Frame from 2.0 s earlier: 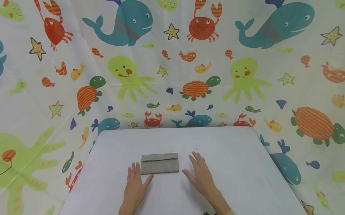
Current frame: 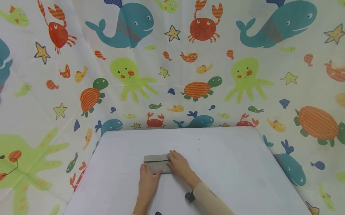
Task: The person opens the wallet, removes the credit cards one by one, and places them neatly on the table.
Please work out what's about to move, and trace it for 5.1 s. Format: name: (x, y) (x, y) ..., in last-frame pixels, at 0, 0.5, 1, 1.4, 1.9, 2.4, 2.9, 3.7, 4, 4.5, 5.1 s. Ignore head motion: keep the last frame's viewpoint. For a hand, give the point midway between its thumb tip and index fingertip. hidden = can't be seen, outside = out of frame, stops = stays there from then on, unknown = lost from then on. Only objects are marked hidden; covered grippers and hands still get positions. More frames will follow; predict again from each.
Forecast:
left hand: (149, 169) (150, 169) (151, 168) (151, 169) (151, 168) (150, 168) (150, 168) (151, 169) (151, 168) (151, 168) (146, 156)
right hand: (165, 160) (163, 161) (162, 160) (163, 159) (162, 159) (162, 157) (163, 152) (168, 150) (171, 150) (174, 152) (175, 152)

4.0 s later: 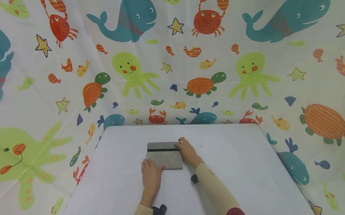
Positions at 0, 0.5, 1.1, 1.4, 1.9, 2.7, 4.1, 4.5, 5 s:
gray folding wallet: (164, 156) (165, 156) (165, 156) (165, 156) (166, 156) (165, 158) (164, 164) stops
left hand: (153, 164) (152, 164) (148, 152) (144, 150) (141, 152) (139, 165) (147, 183) (150, 185) (151, 185)

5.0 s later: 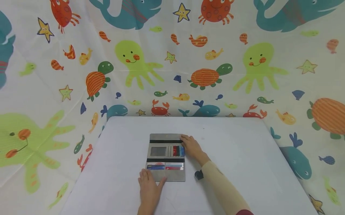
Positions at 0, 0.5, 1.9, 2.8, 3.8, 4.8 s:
right hand: (177, 141) (177, 143) (175, 170) (175, 169) (175, 165) (177, 166)

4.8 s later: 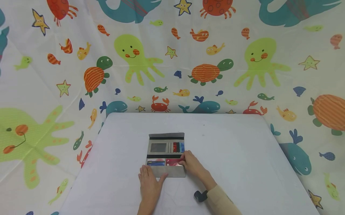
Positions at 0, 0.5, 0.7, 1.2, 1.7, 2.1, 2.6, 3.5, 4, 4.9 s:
red VIP card: (175, 162) (175, 161) (176, 161) (175, 160) (177, 157) (179, 156) (186, 151) (196, 141) (195, 136) (194, 129)
right hand: (177, 162) (177, 159) (177, 160) (178, 158) (179, 158) (181, 156) (189, 152) (198, 143) (197, 137) (197, 130)

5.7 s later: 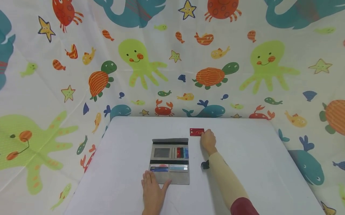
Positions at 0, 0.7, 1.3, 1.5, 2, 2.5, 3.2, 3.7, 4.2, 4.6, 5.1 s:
right hand: (201, 134) (200, 135) (196, 138) (194, 140) (189, 147) (186, 156) (183, 168) (183, 169) (181, 170) stops

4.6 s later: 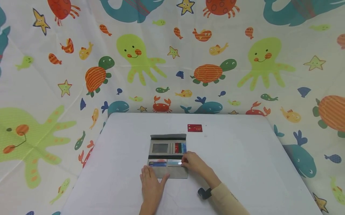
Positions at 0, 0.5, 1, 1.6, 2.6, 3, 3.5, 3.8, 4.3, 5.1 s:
right hand: (178, 166) (177, 165) (178, 164) (178, 161) (181, 162) (181, 161) (180, 160) (180, 161) (181, 157) (181, 156)

